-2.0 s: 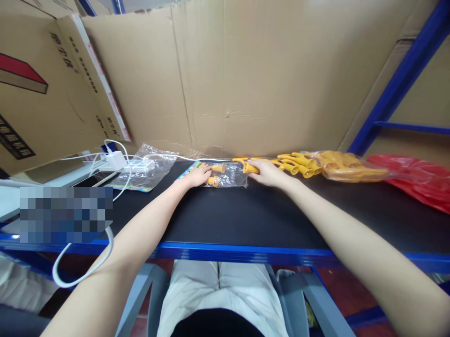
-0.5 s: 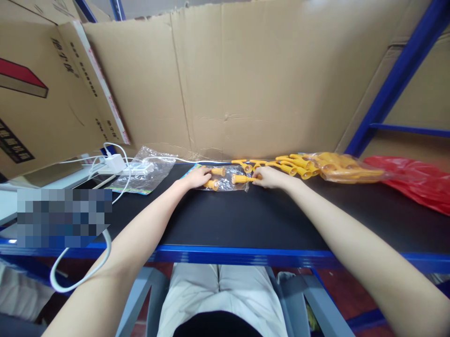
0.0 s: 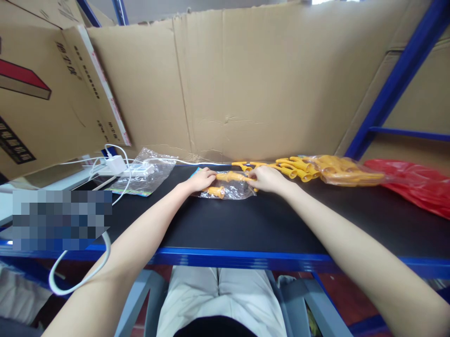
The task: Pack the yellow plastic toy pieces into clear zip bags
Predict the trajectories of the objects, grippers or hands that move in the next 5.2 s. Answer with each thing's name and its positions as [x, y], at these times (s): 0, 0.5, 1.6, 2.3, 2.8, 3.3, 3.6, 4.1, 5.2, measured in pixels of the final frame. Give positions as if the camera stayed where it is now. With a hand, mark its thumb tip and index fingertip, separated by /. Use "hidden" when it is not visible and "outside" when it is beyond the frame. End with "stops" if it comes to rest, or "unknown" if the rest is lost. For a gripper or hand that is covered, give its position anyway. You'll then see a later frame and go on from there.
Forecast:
yellow plastic toy piece: [240, 178] [246, 174] [240, 177] [232, 179] [232, 180] [230, 179] [229, 178] [228, 177] [225, 173]
right hand: [251, 181]/[253, 183] [258, 180]/[260, 181] [252, 180]/[250, 180] [244, 180]/[245, 177] [245, 177]/[244, 177] [241, 182]/[240, 176] [240, 182]/[243, 184] [230, 195]/[227, 193] [241, 179]/[234, 179]

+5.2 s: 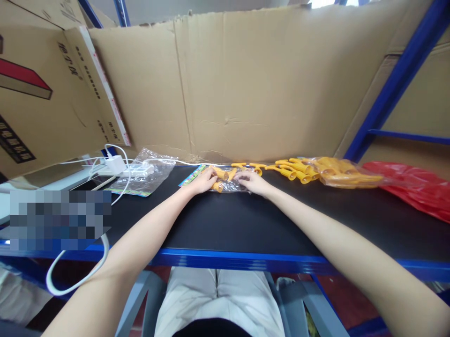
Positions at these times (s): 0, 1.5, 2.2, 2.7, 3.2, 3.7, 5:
yellow plastic toy piece: [225, 174] [223, 174] [228, 176] [229, 176] [215, 174] [212, 174] [209, 174]
yellow plastic toy piece: hidden [262, 163] [257, 183] [253, 186] [253, 185] [253, 183] [249, 181]
left hand: [216, 177]/[217, 178] [214, 176]/[214, 177] [219, 178]/[219, 180] [220, 178]/[222, 177] [232, 189]/[246, 196] [230, 189]/[242, 196] [231, 182]/[243, 180]
right hand: [240, 180]/[234, 180] [257, 160]/[262, 154] [253, 188]/[256, 187] [249, 190]/[243, 188] [252, 190]/[247, 189] [260, 188]/[252, 187] [253, 185]/[246, 183]

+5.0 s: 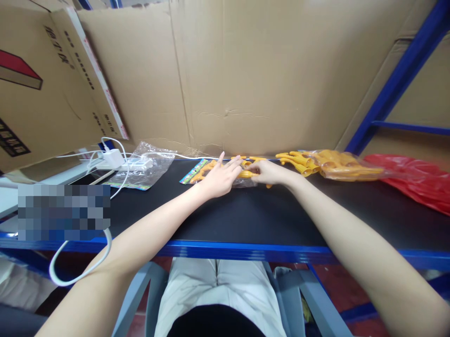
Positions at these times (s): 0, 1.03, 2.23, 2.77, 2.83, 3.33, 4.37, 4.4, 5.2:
clear zip bag with colorful header: [217, 173] [222, 175] [226, 176] stops
yellow plastic toy piece: [250, 174] [234, 174] [231, 174] [235, 176] [235, 176] [235, 178] [235, 178] [236, 178] hidden
left hand: [232, 175]/[243, 173] [205, 156]/[204, 160] [218, 165]/[215, 164] stops
right hand: [253, 178]/[246, 176] [235, 179]/[232, 173] [238, 179]/[232, 170] [248, 176]/[236, 167] [249, 170]/[237, 167] [244, 160]/[240, 166] [255, 158]/[249, 160] [256, 159]/[249, 161] [250, 182]/[238, 177]

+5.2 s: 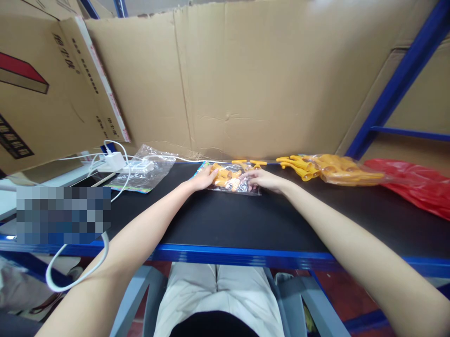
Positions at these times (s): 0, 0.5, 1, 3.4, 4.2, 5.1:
yellow plastic toy piece: hidden hidden hidden [248, 179] [234, 179] [234, 181]
left hand: [218, 169]/[218, 167] [210, 170]/[210, 170] [209, 170]/[209, 169] [211, 169]/[211, 170] [220, 166]/[225, 172] [224, 171]/[225, 168]
right hand: [250, 186]/[238, 180] [247, 185]/[235, 178] [245, 185]/[238, 186] [256, 179]/[253, 180] [239, 181]/[237, 180] [245, 180]/[246, 178]

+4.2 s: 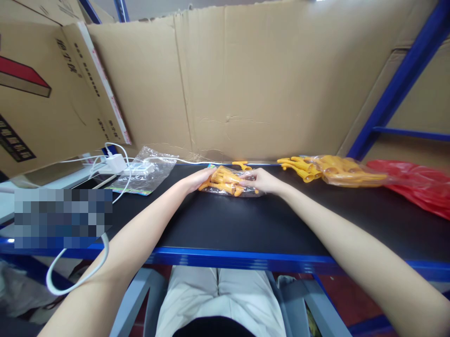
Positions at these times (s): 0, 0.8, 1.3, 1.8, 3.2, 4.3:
clear zip bag with colorful header: [225, 182] [229, 183] [231, 183] [229, 184] [211, 175] [212, 181]
yellow plastic toy piece: [241, 164] [241, 164] [241, 164] [241, 164] [261, 167] [280, 170]
left hand: [221, 167]/[226, 174] [224, 173]/[225, 170] [225, 171]/[227, 172] [227, 174]/[229, 175] [212, 173]/[215, 174] [203, 169]/[201, 172]
right hand: [240, 183]/[238, 181] [246, 182]/[247, 180] [244, 178]/[243, 176] [239, 181]/[238, 179] [262, 174]/[261, 175] [245, 177]/[244, 178]

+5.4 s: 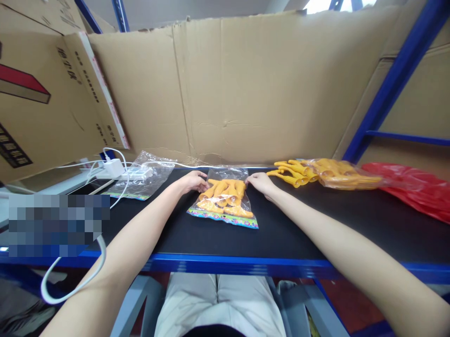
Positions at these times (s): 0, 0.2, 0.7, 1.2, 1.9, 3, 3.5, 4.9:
clear zip bag with colorful header: [225, 197] [226, 197] [226, 196] [232, 193] [237, 192] [235, 193] [231, 200] [230, 203]
left hand: [208, 186]/[208, 177] [207, 183]/[209, 179] [207, 178]/[207, 178] [210, 178]/[211, 178] [217, 188]/[211, 195] [212, 178]/[210, 179] [211, 181]/[208, 181] [200, 183]/[208, 185]
right hand: [248, 180]/[245, 184] [249, 180]/[246, 183] [245, 176]/[247, 178] [249, 175]/[251, 176] [254, 175]/[254, 176] [251, 177]/[252, 176] [246, 181]/[246, 180] [254, 187]/[249, 188]

